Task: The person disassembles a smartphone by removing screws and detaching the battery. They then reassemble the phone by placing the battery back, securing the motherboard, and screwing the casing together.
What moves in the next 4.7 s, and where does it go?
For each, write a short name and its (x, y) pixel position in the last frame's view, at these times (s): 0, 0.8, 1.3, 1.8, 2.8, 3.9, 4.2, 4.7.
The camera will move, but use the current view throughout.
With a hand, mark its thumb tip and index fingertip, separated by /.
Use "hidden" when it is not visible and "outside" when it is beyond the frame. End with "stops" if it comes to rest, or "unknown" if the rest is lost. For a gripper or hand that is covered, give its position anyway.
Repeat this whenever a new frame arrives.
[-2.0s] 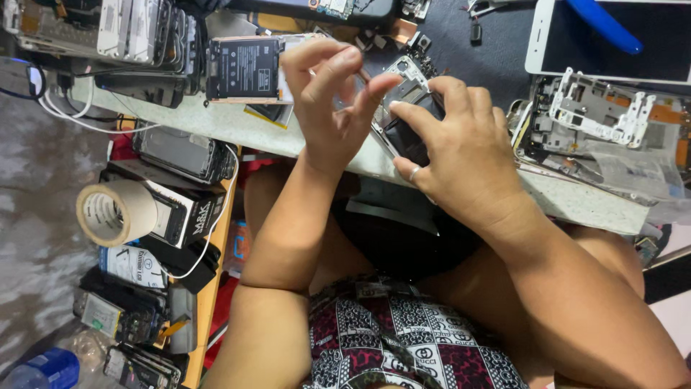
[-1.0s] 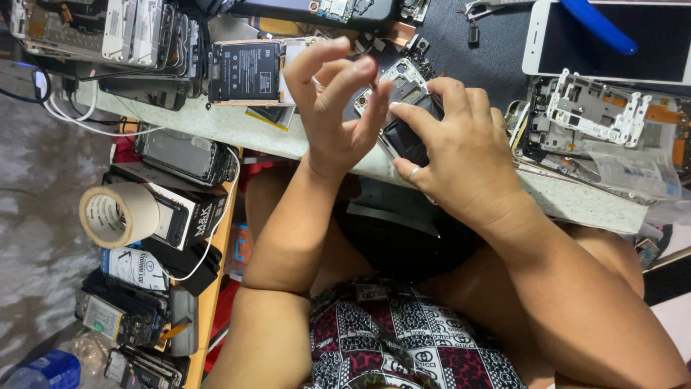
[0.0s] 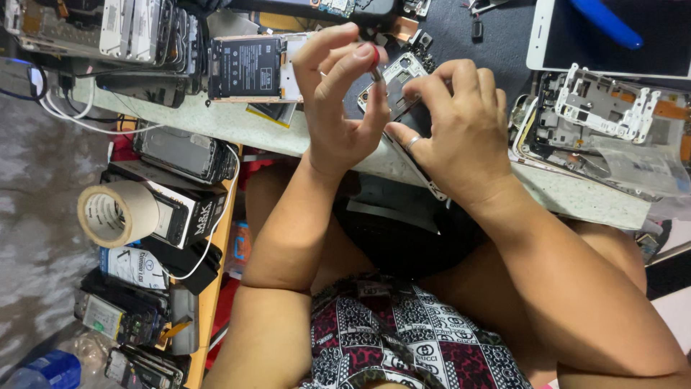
red-capped precision screwdriver: (376, 69) (364, 68) (353, 72) (333, 74) (342, 88) (357, 113) (292, 91) (597, 145)
opened silver smartphone with motherboard: (411, 119) (409, 116) (409, 119) (412, 125) (413, 129) (413, 129) (413, 129) (413, 97)
white and metal motherboard cover plate: (402, 82) (402, 82) (402, 82) (402, 82) (420, 49) (415, 55) (382, 35) (635, 108)
left hand: (383, 75)/(363, 50) (381, 80)/(345, 50) (376, 80)/(326, 54) (358, 79)/(288, 68) (367, 91)/(300, 100) (387, 106)/(370, 83) (381, 73)/(367, 58) (609, 99)/(601, 91)
right hand: (390, 133)/(411, 93) (388, 128)/(415, 78) (380, 137)/(410, 79) (392, 117)/(412, 78) (406, 71)/(411, 53) (428, 65)/(451, 56) (405, 83)/(446, 60) (379, 157)/(372, 118)

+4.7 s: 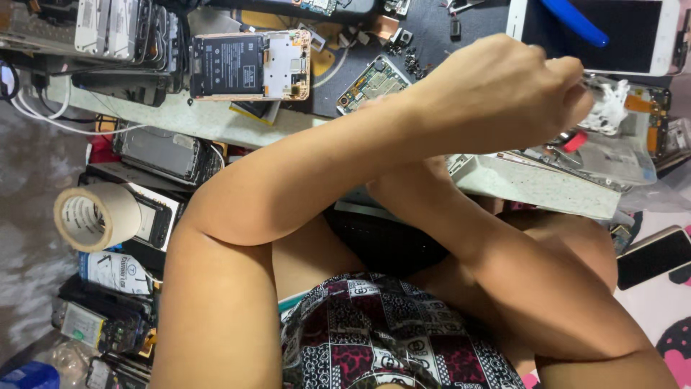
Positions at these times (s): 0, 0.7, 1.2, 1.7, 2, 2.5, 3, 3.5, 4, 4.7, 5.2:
red-capped precision screwdriver: (567, 138) (339, 133) (341, 127) (347, 129) (359, 141) (371, 134) (378, 136) (372, 141) (355, 131) (346, 126) (345, 127)
opened silver smartphone with motherboard: (391, 95) (383, 119) (379, 115) (382, 117) (384, 115) (389, 114) (390, 115) (389, 112) (393, 119) (386, 116) (386, 115)
white and metal motherboard cover plate: (600, 103) (566, 93) stops
left hand: (576, 93)/(568, 86) (351, 133)/(346, 113) (357, 130)/(349, 112) (358, 132)/(355, 113) (348, 133)/(348, 123) (355, 132)/(350, 133) (360, 132)/(350, 131) (359, 128)/(348, 128) (353, 128)/(355, 117) (351, 128)/(353, 112) (349, 130)/(353, 109)
right hand: (360, 156)/(351, 118) (380, 161)/(400, 79) (384, 158)/(393, 90) (385, 156)/(386, 91) (384, 154)/(388, 97) (385, 153)/(386, 98) (387, 150)/(390, 101) (387, 147)/(390, 96) (385, 146)/(388, 79) (402, 116)/(393, 85) (407, 107)/(400, 78)

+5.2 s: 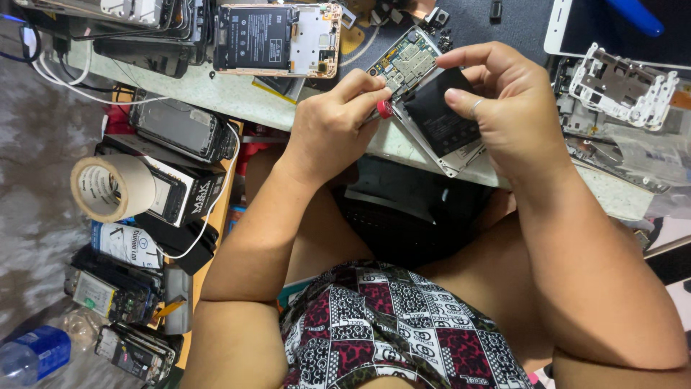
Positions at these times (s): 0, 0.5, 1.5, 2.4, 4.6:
red-capped precision screwdriver: (377, 111) (377, 115) (377, 117) (262, 42) hidden
black phone battery: (444, 112) (445, 112) (504, 78) (484, 95) (429, 86)
left hand: (380, 115)/(388, 93) (381, 116)/(389, 92) (382, 117)/(387, 96) (275, 86)/outside unknown
right hand: (446, 94)/(442, 63) (441, 98)/(436, 65) (528, 34)/(486, 43) (497, 21)/(443, 66) (459, 67)/(435, 58)

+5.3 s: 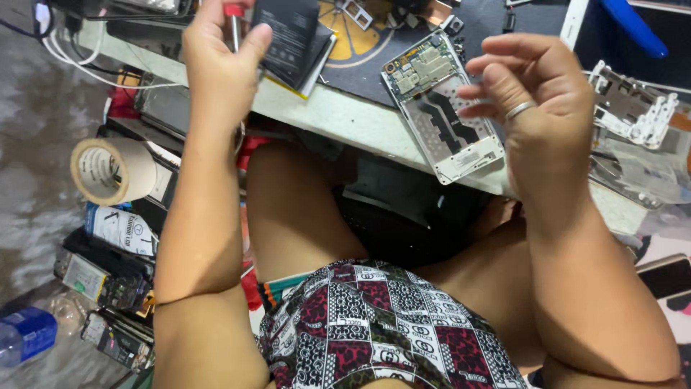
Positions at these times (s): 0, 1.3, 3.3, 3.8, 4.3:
red-capped precision screwdriver: (234, 32) (347, 44) hidden hidden hidden
opened silver smartphone with motherboard: (443, 106) (434, 100) (431, 91) (441, 94) (450, 102)
left hand: (273, 30)/(258, 6) (373, 57)/(318, 12) unknown
right hand: (488, 68)/(489, 50) (420, 167)/(434, 91) (419, 126)/(439, 117) (432, 113)/(454, 92) (481, 60)/(512, 19)

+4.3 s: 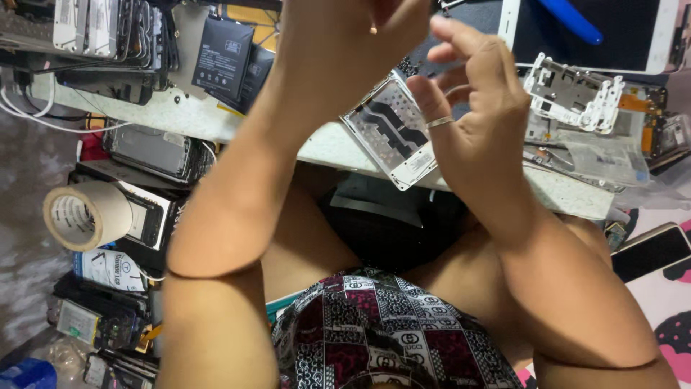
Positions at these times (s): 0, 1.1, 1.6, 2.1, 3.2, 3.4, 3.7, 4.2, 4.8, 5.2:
opened silver smartphone with motherboard: (387, 121) (373, 114) stops
slim metal craft knife: hidden (316, 166) (324, 165) (332, 166) (335, 164) (330, 160) (340, 161) (343, 155) (347, 156) (343, 167)
left hand: (399, 15)/(390, 26) (337, 146)/(330, 143) (339, 148)/(333, 146) (345, 155)/(343, 150) (350, 150)/(348, 141) (347, 144)/(344, 137) (348, 153)/(352, 143) (347, 154)/(353, 145) (354, 147)/(358, 143) (359, 153)/(357, 154)
right hand: (408, 78)/(431, 35) (382, 137)/(369, 103) (385, 136)/(371, 102) (385, 134)/(375, 104) (387, 137)/(386, 117) (392, 136)/(386, 117) (392, 136)/(386, 117) (394, 135)/(388, 117) (378, 138)/(372, 98) (384, 129)/(379, 114)

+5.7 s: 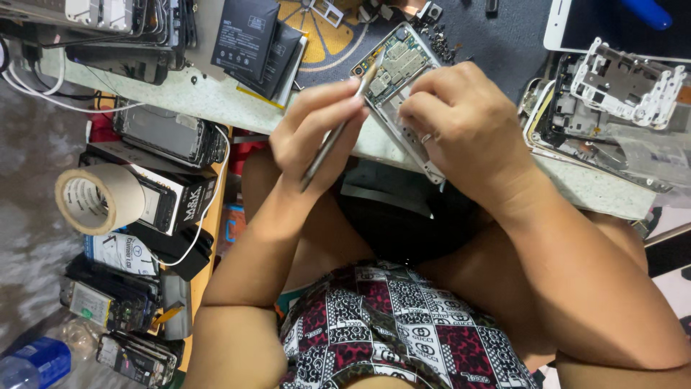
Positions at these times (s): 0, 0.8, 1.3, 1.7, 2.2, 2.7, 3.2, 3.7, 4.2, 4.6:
opened silver smartphone with motherboard: (406, 95) (419, 101) (419, 108) (415, 105) (423, 89) (422, 84) (430, 84) stops
slim metal craft knife: (340, 124) (384, 101) (380, 99) (379, 101) (384, 104) (379, 122) (377, 126) (372, 126) (381, 137) (382, 138)
left hand: (365, 107)/(358, 99) (387, 99)/(399, 76) (388, 96)/(394, 75) (388, 94)/(393, 75) (392, 95)/(395, 76) (405, 105)/(406, 94) (401, 107)/(404, 97) (400, 107)/(401, 97) (400, 123)/(410, 105) (400, 124)/(410, 106)
right hand: (415, 121)/(412, 115) (415, 127)/(408, 121) (433, 142)/(410, 127) (421, 150)/(415, 133) (407, 160)/(407, 112) (417, 146)/(411, 112) (417, 147)/(412, 112) (417, 148)/(411, 113) (418, 149)/(415, 115) (416, 154)/(415, 121)

